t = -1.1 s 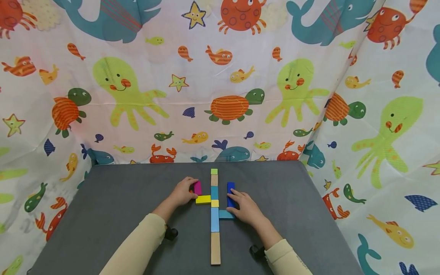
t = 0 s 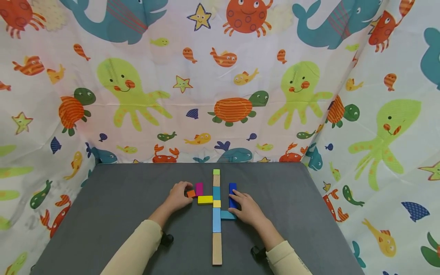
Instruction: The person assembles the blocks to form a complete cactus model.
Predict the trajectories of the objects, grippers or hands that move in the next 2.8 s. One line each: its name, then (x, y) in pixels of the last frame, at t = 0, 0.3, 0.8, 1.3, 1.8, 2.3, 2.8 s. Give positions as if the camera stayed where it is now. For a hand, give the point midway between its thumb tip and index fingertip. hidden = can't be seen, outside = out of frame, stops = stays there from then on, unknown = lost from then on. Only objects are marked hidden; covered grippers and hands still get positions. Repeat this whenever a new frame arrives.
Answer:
small orange block: (191, 194) (190, 193) (189, 189) (195, 179) (199, 178) stops
left hand: (194, 192) (193, 193) (192, 189) (198, 180) stops

